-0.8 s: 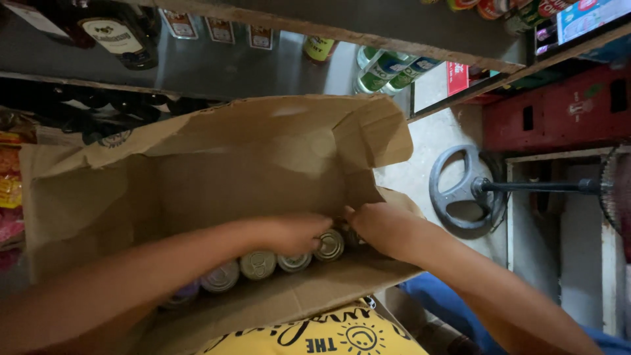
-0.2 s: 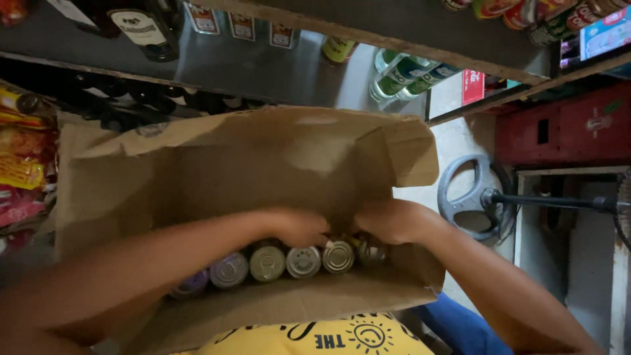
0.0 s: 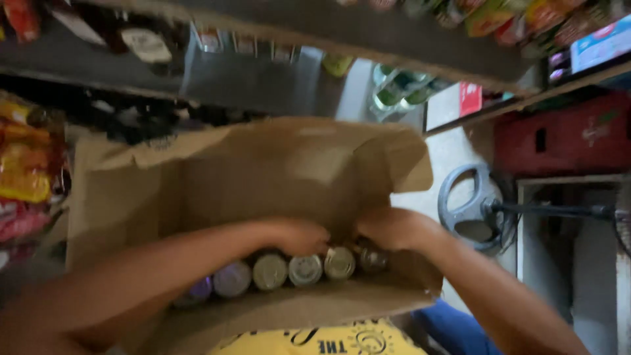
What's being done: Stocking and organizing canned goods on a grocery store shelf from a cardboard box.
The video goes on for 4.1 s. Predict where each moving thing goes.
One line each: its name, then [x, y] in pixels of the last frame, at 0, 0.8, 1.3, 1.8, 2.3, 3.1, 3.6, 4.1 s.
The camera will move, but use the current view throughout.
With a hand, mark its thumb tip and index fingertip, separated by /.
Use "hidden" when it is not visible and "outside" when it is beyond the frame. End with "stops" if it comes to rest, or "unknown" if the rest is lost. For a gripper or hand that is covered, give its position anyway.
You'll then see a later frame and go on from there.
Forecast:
red-labeled can with silver pull-tab lid: hidden outside outside outside outside [175, 218] [173, 240] hidden
left hand: [324, 256]/[318, 250] outside outside outside outside [217, 238]/[212, 175] [180, 252]/[188, 214] [170, 245]/[174, 245]
right hand: [368, 239]/[361, 242] outside outside outside outside [249, 180]/[234, 139] [234, 230]/[202, 208] [228, 250]/[199, 233]

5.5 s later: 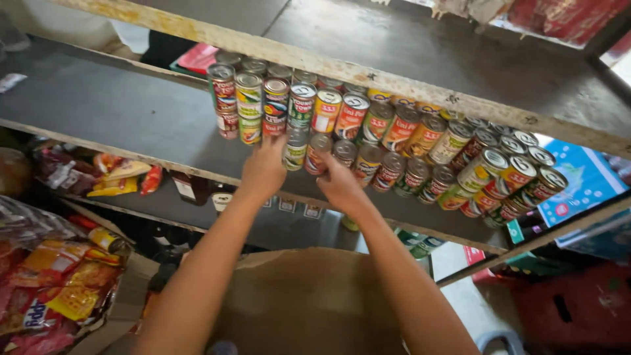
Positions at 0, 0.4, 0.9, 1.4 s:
pale green and white labeled can: [295, 150] [291, 149] [296, 162] [332, 191]
left hand: [278, 158]/[287, 133] [277, 168]/[285, 138] [294, 169]/[288, 136] [331, 213]/[311, 178]
right hand: [320, 179]/[316, 153] [309, 174]/[304, 140] [304, 184]/[305, 158] [324, 224]/[327, 182]

